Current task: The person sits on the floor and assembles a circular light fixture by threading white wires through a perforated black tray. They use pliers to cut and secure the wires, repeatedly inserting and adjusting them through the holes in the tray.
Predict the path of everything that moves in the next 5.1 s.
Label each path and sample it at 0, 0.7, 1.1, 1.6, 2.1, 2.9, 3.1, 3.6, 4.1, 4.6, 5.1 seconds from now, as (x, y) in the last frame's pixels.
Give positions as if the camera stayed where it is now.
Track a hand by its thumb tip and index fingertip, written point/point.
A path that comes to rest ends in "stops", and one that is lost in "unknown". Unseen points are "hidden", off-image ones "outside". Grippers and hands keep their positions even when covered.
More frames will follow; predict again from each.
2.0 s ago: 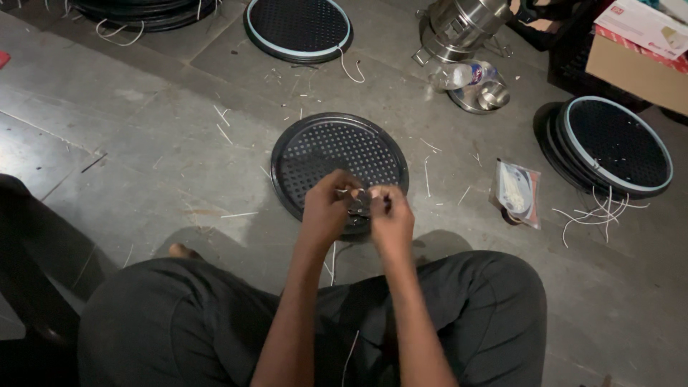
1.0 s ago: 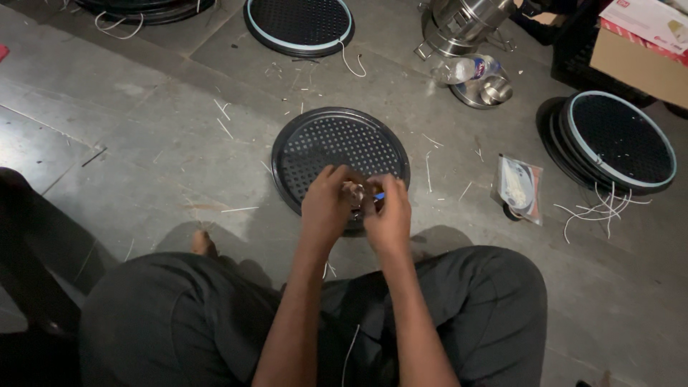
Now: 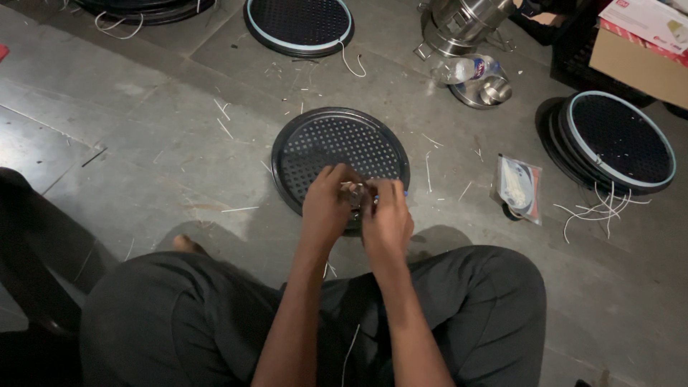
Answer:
blue-handled pliers: (375, 201) (378, 199) (396, 197) (397, 197) (402, 196) (385, 214) (404, 223) stops
white two-strand wire: (348, 187) (350, 188) (349, 186) (352, 186) (349, 188) (339, 230) (339, 228) (338, 233) (363, 180) stops
left hand: (351, 186)/(355, 179) (354, 190)/(356, 180) (347, 190)/(354, 178) (348, 189)/(354, 181) (352, 187)/(356, 180) (332, 172)/(338, 172) (345, 171)/(349, 172) (362, 182)/(366, 182) (360, 175)/(358, 173) stops
right hand: (367, 196)/(372, 184) (371, 198)/(374, 186) (376, 187)/(360, 192) (366, 189)/(358, 188) (370, 197)/(370, 194) (383, 218)/(390, 200) (393, 198)/(392, 176) (377, 180)/(375, 171) (370, 188)/(376, 176) (369, 182)/(370, 171) (383, 171)/(378, 182)

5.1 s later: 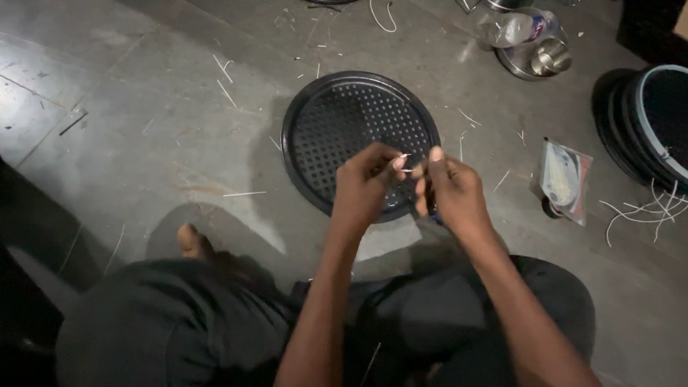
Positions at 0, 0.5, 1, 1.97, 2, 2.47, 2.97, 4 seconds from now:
white two-strand wire: (406, 169) (406, 168) (396, 188) (368, 178) (370, 178) (384, 186) (363, 168) hidden
left hand: (403, 160)/(401, 159) (402, 186)/(392, 168) (380, 216)/(382, 212) (376, 215)/(367, 200) (375, 213)/(365, 199) (350, 206)/(302, 205) (314, 179)/(287, 167) outside
right hand: (427, 159)/(418, 172) (430, 152)/(432, 155) (413, 145)/(417, 140) (374, 114)/(379, 109) (383, 110)/(388, 105) (425, 212)/(424, 182) (450, 192)/(463, 190) unknown

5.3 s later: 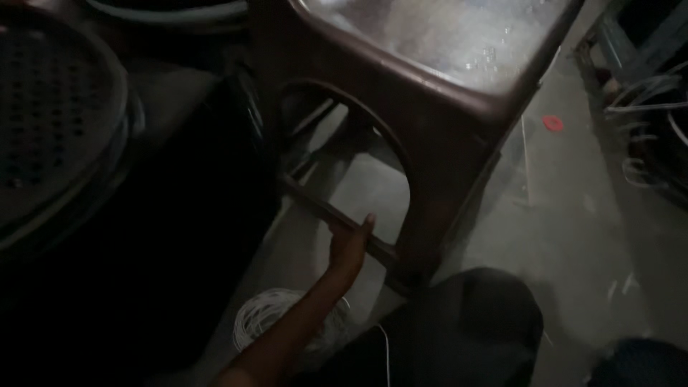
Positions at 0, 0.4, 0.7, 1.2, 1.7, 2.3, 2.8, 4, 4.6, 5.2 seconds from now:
white two-strand wire: hidden hidden hidden (600, 380) (600, 380) (600, 380) (600, 380) outside outside outside
left hand: (372, 214)/(331, 215) (278, 179)/(281, 168) (276, 191)/(271, 187) (294, 288)/(280, 277) (328, 378)/(315, 360) (393, 384)/(372, 384) outside outside/(590, 385) outside outside/(585, 383)

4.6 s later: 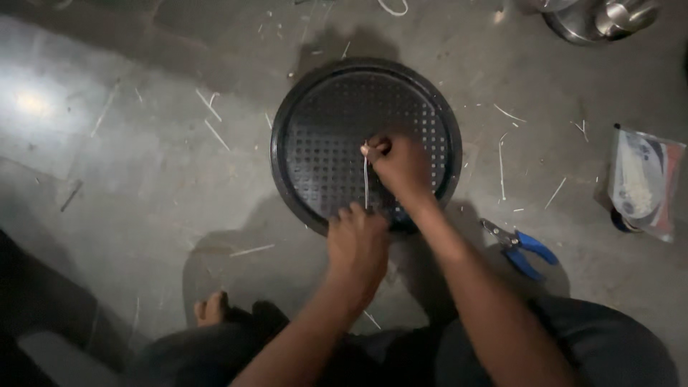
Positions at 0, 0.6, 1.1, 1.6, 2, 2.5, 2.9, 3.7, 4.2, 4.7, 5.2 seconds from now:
black perforated round tray: (365, 148) (365, 148) (365, 148) (365, 148) (365, 148) (365, 148) (365, 148) (370, 137) (352, 141) (353, 129) (352, 133)
white two-strand wire: (367, 191) (365, 192) (367, 186) (367, 186) (364, 192) (363, 191) (371, 187) (369, 183) (354, 188) (351, 179) (352, 179)
left hand: (371, 228)/(371, 228) (359, 212)/(349, 212) (366, 223)/(363, 219) (370, 218)/(370, 213) (351, 213)/(338, 209) (358, 218)/(349, 216) (364, 213)/(354, 206) (357, 211)/(299, 198) (343, 213)/(279, 201) (307, 175)/(305, 184) (321, 174)/(330, 185)
right hand: (364, 147)/(372, 145) (364, 147)/(374, 145) (366, 147)/(376, 144) (366, 148)/(374, 144) (363, 148)/(373, 144) (361, 146)/(370, 145) (370, 141)/(377, 140) (520, 172)/(525, 164) (504, 180)/(517, 177) (497, 180)/(515, 181) (505, 175)/(524, 166)

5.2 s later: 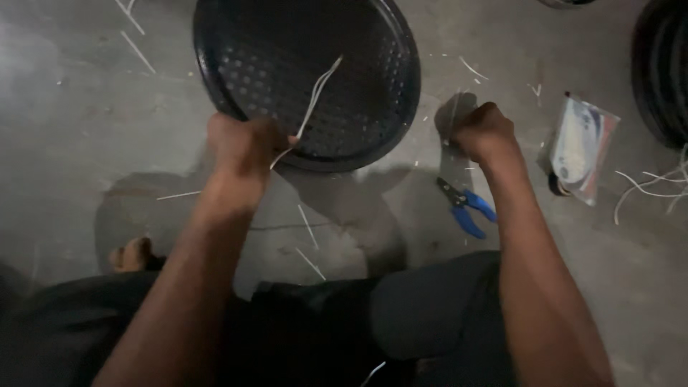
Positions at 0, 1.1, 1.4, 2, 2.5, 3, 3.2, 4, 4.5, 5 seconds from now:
black perforated round tray: (307, 68) (303, 47) (311, 44) (301, 43) (306, 45) (319, 54) (325, 59) (332, 58) stops
white two-strand wire: (305, 120) (306, 101) (315, 102) (307, 103) (313, 106) (323, 111) (327, 114) (328, 110) (332, 111) (332, 113)
white zip tie: (453, 116) (337, 145) (336, 141) (332, 138) (326, 138) (316, 142) (316, 143) (321, 147) stops
left hand: (269, 112)/(279, 128) (271, 107)/(253, 77) (276, 107)/(285, 97) (272, 107)/(280, 94) (278, 109)/(278, 92) (284, 120)/(279, 111) (278, 123)/(272, 107) (286, 127)/(295, 109) (295, 133)/(300, 119) (292, 135)/(293, 115)
right hand: (458, 134)/(476, 128) (373, 154)/(368, 156) (367, 147)/(362, 150) (369, 146)/(363, 146) (353, 147)/(352, 145) (339, 143)/(343, 142) (340, 148)/(344, 148) (351, 147)/(348, 143) (350, 147)/(347, 144) (351, 158)/(348, 154)

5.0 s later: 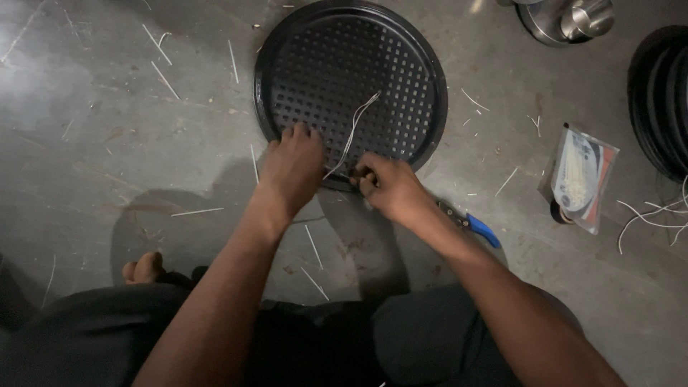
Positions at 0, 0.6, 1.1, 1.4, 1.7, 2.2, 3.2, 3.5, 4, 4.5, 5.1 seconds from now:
white two-strand wire: (348, 143) (364, 138) (364, 141) (361, 141) (363, 141) (361, 145) (356, 152) stops
left hand: (309, 162)/(311, 143) (340, 163)/(336, 149) (341, 162)/(344, 153) (344, 163)/(347, 148) (342, 163)/(347, 152) (339, 160)/(341, 152) (323, 151)/(318, 138) (325, 154)/(295, 114) (337, 151)/(323, 113) (343, 152)/(344, 146) (345, 154)/(346, 149)
right hand: (364, 186)/(361, 182) (365, 171)/(356, 159) (362, 170)/(357, 159) (365, 171)/(357, 159) (360, 169)/(353, 160) (364, 166)/(360, 155) (365, 170)/(372, 170) (366, 171)/(373, 173) (369, 172)/(359, 149) (373, 174)/(365, 145) (374, 167)/(369, 142)

